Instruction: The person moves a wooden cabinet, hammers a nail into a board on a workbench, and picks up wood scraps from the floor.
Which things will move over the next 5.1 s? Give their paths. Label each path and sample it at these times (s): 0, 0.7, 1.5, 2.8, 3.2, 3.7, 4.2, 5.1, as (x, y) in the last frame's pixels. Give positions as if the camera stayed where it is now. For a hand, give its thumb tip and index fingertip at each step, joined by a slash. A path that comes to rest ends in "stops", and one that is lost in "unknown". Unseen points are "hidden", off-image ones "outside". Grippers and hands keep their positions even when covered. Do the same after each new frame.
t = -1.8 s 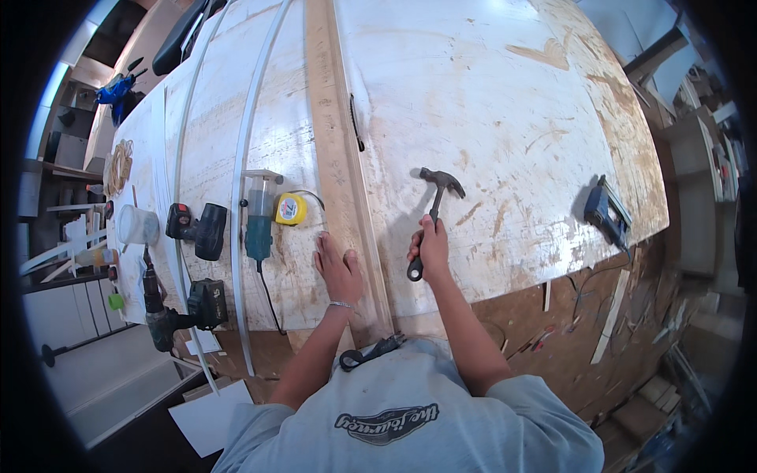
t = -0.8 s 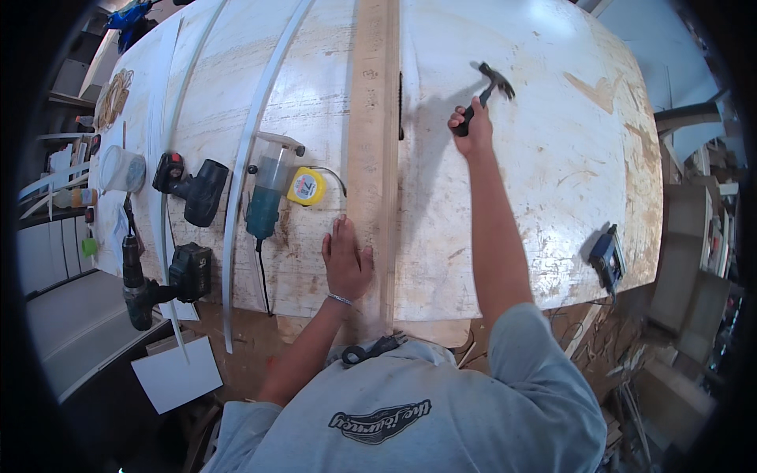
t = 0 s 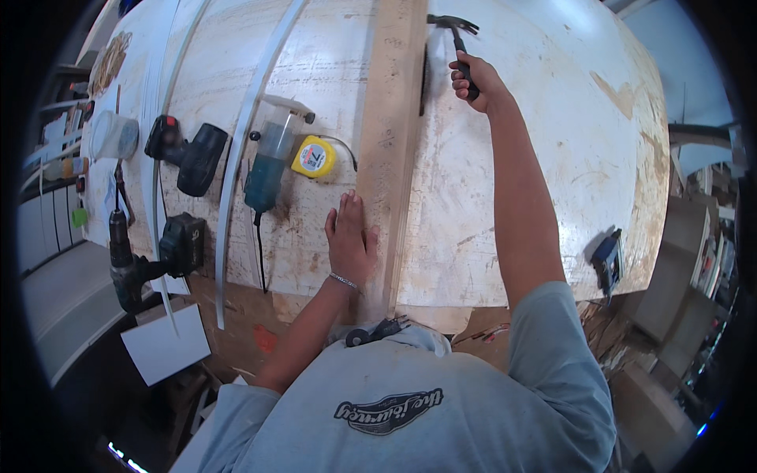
claw hammer with black handle: (460, 50) (441, 191) (503, 84) (468, 186) (453, 203) (392, 260) (306, 239) (325, 303)
left hand: (374, 230)/(357, 198) (373, 228)/(354, 196) (374, 227)/(357, 196) (373, 224)/(358, 193) (365, 237)/(349, 209) (346, 247)/(332, 227) (305, 236)/(295, 217) (457, 315)/(445, 307)
right hand: (459, 56)/(453, 68) (432, 201)/(422, 213) (482, 83)/(475, 94) (446, 188)/(437, 201) (432, 225)/(441, 224) (392, 282)/(405, 276) (341, 329)/(344, 301) (469, 383)/(464, 374)

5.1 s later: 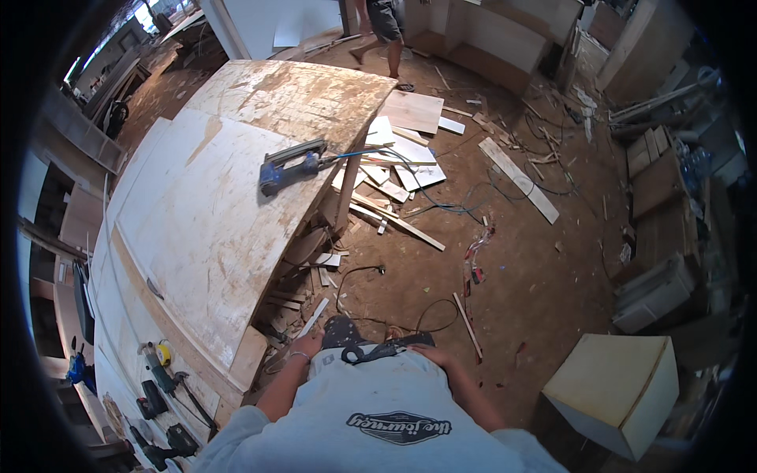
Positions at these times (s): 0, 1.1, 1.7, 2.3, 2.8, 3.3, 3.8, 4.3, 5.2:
white rectangular scrap panel: hidden (364, 129) (364, 129) (364, 129) (363, 131) (332, 113) (352, 119) stops
long white-faced wooden strip: hidden hidden (390, 143) (390, 143) (390, 143) (390, 143) (390, 143) (371, 140) (364, 108)
left hand: (316, 333)/(311, 338) (409, 89)/(413, 98) (323, 85)/(310, 84) (329, 69)/(307, 74) (330, 66)/(304, 73) (328, 68)/(303, 74) (323, 69)/(304, 75) (325, 70)/(302, 75) (326, 79)/(308, 76)
right hand: (411, 347)/(407, 346) (497, 183)/(489, 190) (473, 124)/(474, 131) (393, 133)/(396, 135) (387, 132)/(387, 136) (346, 125)/(347, 126) (371, 132)/(370, 134) (410, 139)/(414, 136) (406, 106)/(411, 110)

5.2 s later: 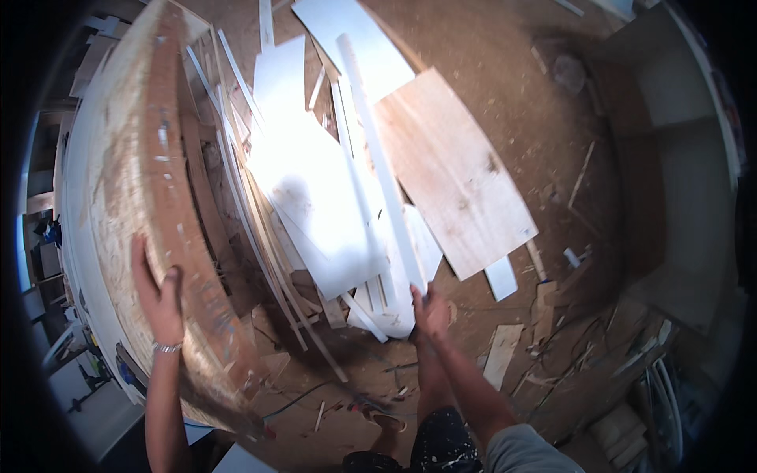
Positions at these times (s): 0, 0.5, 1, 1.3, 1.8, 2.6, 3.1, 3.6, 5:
long white-faced wooden strip: (384, 171) (146, 275) outside outside (193, 456) (159, 379) (148, 358) (143, 347) (141, 341)
left hand: (170, 270)/(140, 237) (123, 421)/(146, 381) outside outside outside (165, 421)/(168, 422) (155, 410)/(158, 411) (153, 404)/(157, 402) (156, 400)/(167, 400)
right hand: (412, 289)/(421, 291) (334, 464)/(352, 455) outside (206, 445)/(203, 432) (170, 367)/(166, 357) (138, 386)/(137, 376) (124, 369)/(122, 356) (119, 362)/(116, 349) (133, 381)/(128, 367)

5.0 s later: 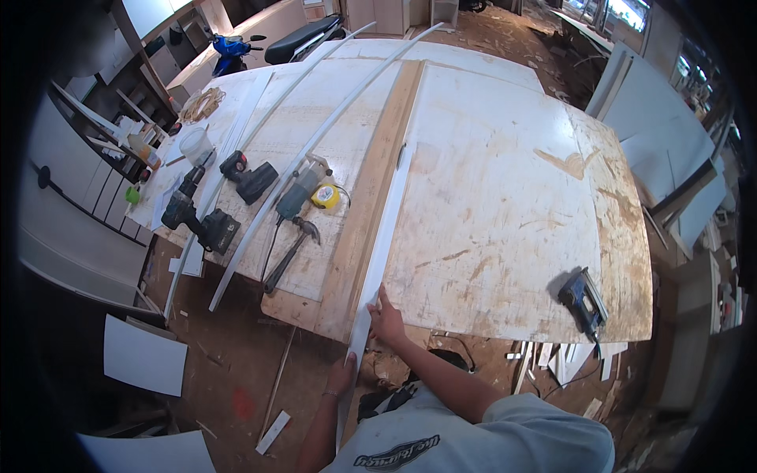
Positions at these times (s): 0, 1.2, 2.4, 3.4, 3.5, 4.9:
long white-faced wooden strip: (376, 270) (379, 238) (393, 211) (395, 206) (395, 204) (403, 173)
left hand: (351, 353)/(352, 363) (348, 372)/(352, 380) (370, 356)/(362, 331) (370, 320)/(373, 292) (370, 319)/(373, 290) (384, 252)/(386, 231)
right hand: (370, 305)/(386, 282) (386, 237)/(398, 221) (385, 261)/(397, 241) (378, 290)/(388, 272) (379, 288)/(388, 269) (392, 220)/(402, 207)

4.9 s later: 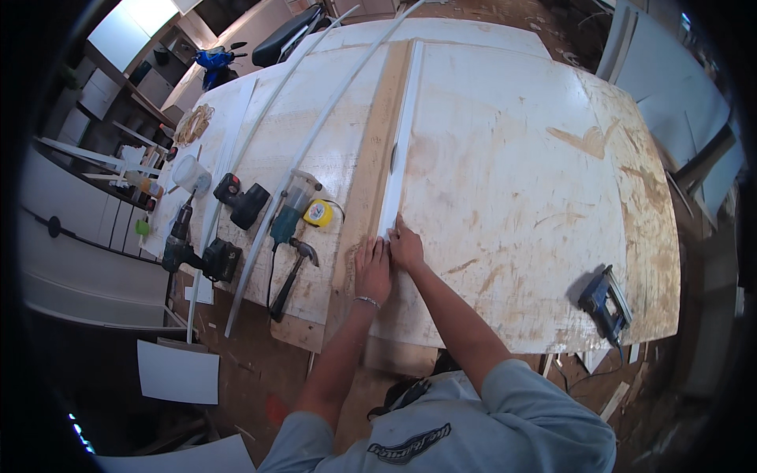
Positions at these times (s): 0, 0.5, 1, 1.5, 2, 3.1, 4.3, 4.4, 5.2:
right hand: (389, 231)/(400, 213) (419, 298)/(415, 295) (584, 342)/(576, 327) (584, 338)/(574, 321) (533, 312)/(529, 312) (394, 226)/(400, 210) stops

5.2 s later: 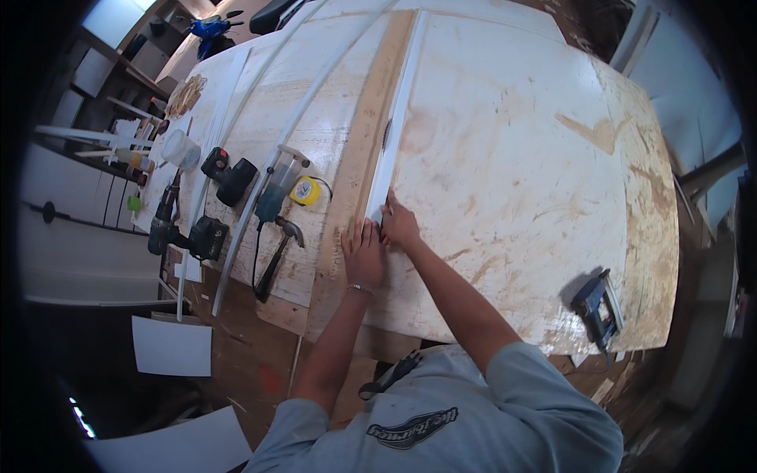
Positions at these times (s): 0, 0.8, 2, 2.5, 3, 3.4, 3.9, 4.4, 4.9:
long white-faced wooden strip: (387, 160) (356, 267) outside outside outside outside outside outside outside
thin white-edged wooden strip: hidden hidden hidden (185, 470) outside outside outside outside outside
left hand: (383, 244)/(374, 225) (364, 372)/(345, 369) (253, 467)/(247, 463) outside outside outside outside outside outside
right hand: (386, 209)/(392, 190) (391, 287)/(391, 293) (211, 467)/(210, 457) outside outside outside outside outside outside

